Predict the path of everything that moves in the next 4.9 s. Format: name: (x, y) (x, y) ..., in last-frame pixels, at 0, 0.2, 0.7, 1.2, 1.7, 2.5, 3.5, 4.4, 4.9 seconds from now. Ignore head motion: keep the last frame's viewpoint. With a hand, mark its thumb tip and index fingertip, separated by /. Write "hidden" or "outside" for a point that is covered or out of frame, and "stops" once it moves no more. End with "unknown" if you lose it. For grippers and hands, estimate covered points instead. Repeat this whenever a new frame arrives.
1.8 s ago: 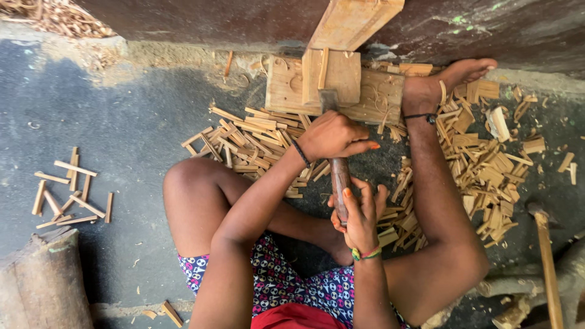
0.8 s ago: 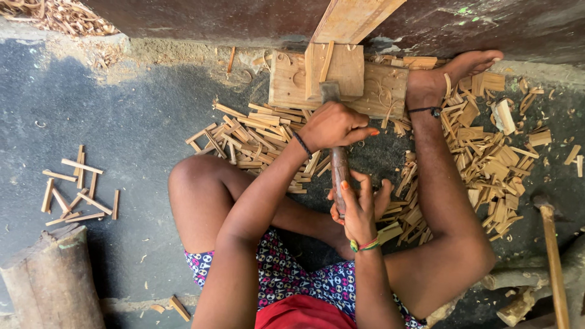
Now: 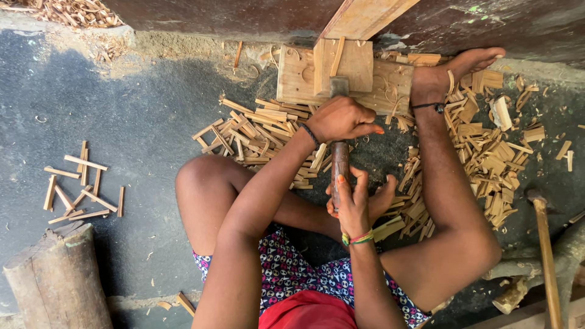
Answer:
wide chisel with wooden handle: (340, 145) (338, 145) (338, 137) (347, 107) (366, 112) (375, 140) (369, 134) (345, 127) (341, 104)
left hand: (380, 133)/(359, 126) (378, 133)/(357, 126) (376, 126)/(357, 119) (388, 93)/(381, 85) (367, 102)/(359, 86) (328, 95)/(311, 52) (347, 89)/(327, 42) (386, 103)/(360, 109) (382, 84)/(363, 91)
right hand: (342, 181)/(344, 172) (342, 177)/(342, 169) (336, 169)/(339, 162) (348, 137)/(348, 133) (370, 146)/(368, 138) (373, 167)/(376, 160) (368, 168)/(371, 157) (345, 156)/(347, 149) (338, 130)/(341, 127)

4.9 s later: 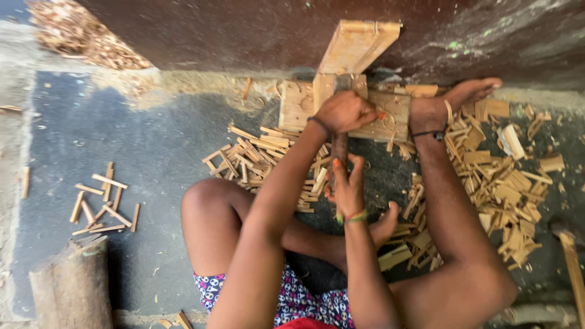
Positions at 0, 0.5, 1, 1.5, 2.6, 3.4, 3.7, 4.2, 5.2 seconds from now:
wide chisel with wooden handle: (340, 137) (357, 146) (367, 174) (366, 176) (357, 181) (351, 179) (348, 177) (340, 174) (338, 168)
left hand: (379, 119)/(362, 126) (365, 125)/(358, 117) (336, 119)/(333, 101) (338, 118)/(340, 104) (389, 177)/(386, 154) (382, 169)/(366, 165) (381, 166)/(365, 163) (378, 165)/(358, 158) (376, 165)/(354, 155)
right hand: (336, 161)/(341, 159) (361, 170)/(361, 164) (367, 194)/(368, 191) (366, 198)/(368, 193) (361, 211)/(363, 202) (359, 204)/(356, 199) (354, 202)/(352, 199) (344, 203)/(345, 197) (338, 197)/(341, 193)

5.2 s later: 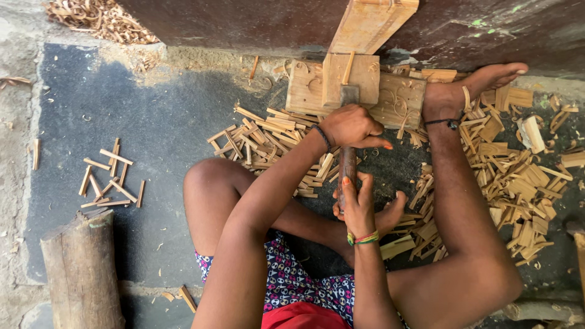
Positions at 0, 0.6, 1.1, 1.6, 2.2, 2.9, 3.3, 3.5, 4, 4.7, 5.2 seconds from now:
wide chisel with wooden handle: (348, 150) (348, 137) (347, 116) (378, 127) (387, 165) (378, 169) (366, 173) (368, 170) (366, 166) (362, 162) (357, 158)
left hand: (388, 148)/(366, 137) (388, 132)/(366, 125) (387, 111)/(370, 108) (354, 115)/(353, 100) (352, 98)/(353, 85) (372, 131)/(370, 91) (400, 173)/(389, 161) (402, 168)/(389, 157) (402, 153)/(388, 148) (399, 154)/(386, 148) (395, 152)/(380, 144)
right hand: (346, 179)/(349, 176) (347, 165)/(350, 164) (344, 140)/(344, 140) (369, 158)/(369, 155) (375, 197)/(391, 177) (375, 204)/(385, 183) (369, 204)/(375, 183) (371, 202)/(377, 181) (368, 195)/(373, 176) (395, 193)/(352, 195) (351, 188)/(366, 167)

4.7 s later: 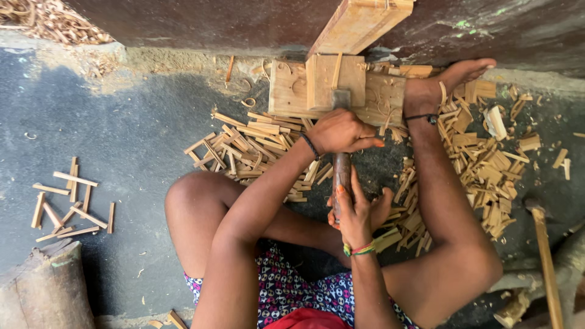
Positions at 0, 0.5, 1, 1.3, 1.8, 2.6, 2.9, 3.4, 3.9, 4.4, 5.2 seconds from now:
wide chisel with wooden handle: (342, 155) (337, 152) (337, 134) (336, 112) (357, 127) (350, 152) (345, 149) (338, 136) (336, 119) (331, 118) (376, 140)
left hand: (378, 146)/(365, 140) (373, 144)/(358, 137) (372, 124)/(360, 118) (371, 106)/(366, 99) (398, 120)/(385, 111) (384, 140)/(370, 134) (380, 136)/(359, 130) (373, 123)/(356, 121) (371, 106)/(351, 104) (366, 97)/(354, 93) (335, 94)/(334, 80)
right hand: (374, 182)/(334, 188) (335, 183)/(346, 160) (334, 165)/(346, 143) (332, 142)/(341, 120) (365, 155)/(355, 138) (353, 183)/(355, 159) (347, 179)/(349, 157) (339, 168)/(343, 147) (335, 145)/(339, 128) (335, 137)/(333, 122) (376, 167)/(378, 148)

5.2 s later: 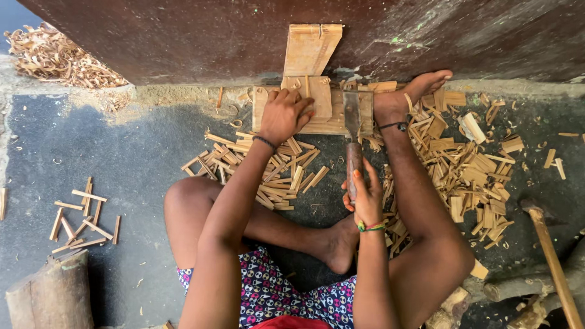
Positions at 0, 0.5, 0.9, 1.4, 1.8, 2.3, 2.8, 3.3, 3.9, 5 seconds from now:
wide chisel with wooden handle: (354, 148) (356, 151) (344, 160) (328, 162) (329, 162) (328, 161) (327, 159) (322, 156) (314, 143) (335, 145)
thin wooden stick: (308, 90) (308, 92) (306, 89) (299, 81) stops
left hand: (313, 112)/(311, 100) (310, 110)/(310, 91) (317, 118)/(305, 84) (357, 151)/(342, 147) (357, 149)/(343, 146) (355, 149)/(342, 145) (355, 147)/(341, 145) (348, 138)/(337, 137) (343, 128)/(326, 129) (370, 131)/(360, 127)
right hand: (356, 171)/(359, 156) (357, 177)/(363, 160) (348, 187)/(352, 170) (337, 189)/(335, 171) (336, 186)/(334, 170) (336, 185)/(334, 170) (335, 184)/(333, 168) (328, 182)/(327, 169) (318, 167)/(319, 155) (343, 171)/(342, 155)

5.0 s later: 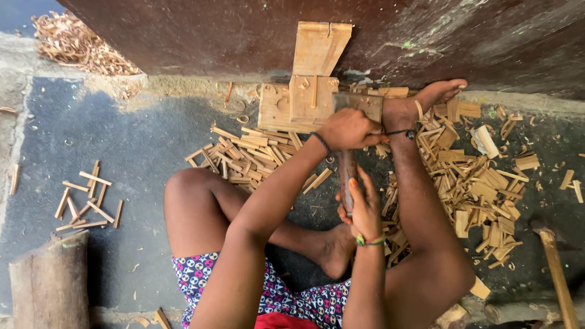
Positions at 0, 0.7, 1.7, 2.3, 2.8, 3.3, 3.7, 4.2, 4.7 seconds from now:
wide chisel with wooden handle: (346, 154) (340, 163) (331, 160) (327, 151) (321, 131) (348, 141) (337, 157) (331, 142) (327, 130)
left hand: (383, 142)/(373, 137) (368, 148)/(362, 141) (362, 143)/(349, 142) (359, 131)/(343, 134) (357, 113)/(343, 116) (386, 126)/(377, 122) (369, 140)/(364, 138) (365, 126)/(351, 128) (362, 111)/(353, 113)
right hand: (352, 180)/(352, 164) (348, 187)/(345, 172) (335, 184)/(335, 172) (328, 176)/(331, 165) (322, 155)/(325, 143) (353, 168)/(353, 154) (342, 182)/(341, 168) (336, 164)/(336, 155) (326, 153)/(329, 142)

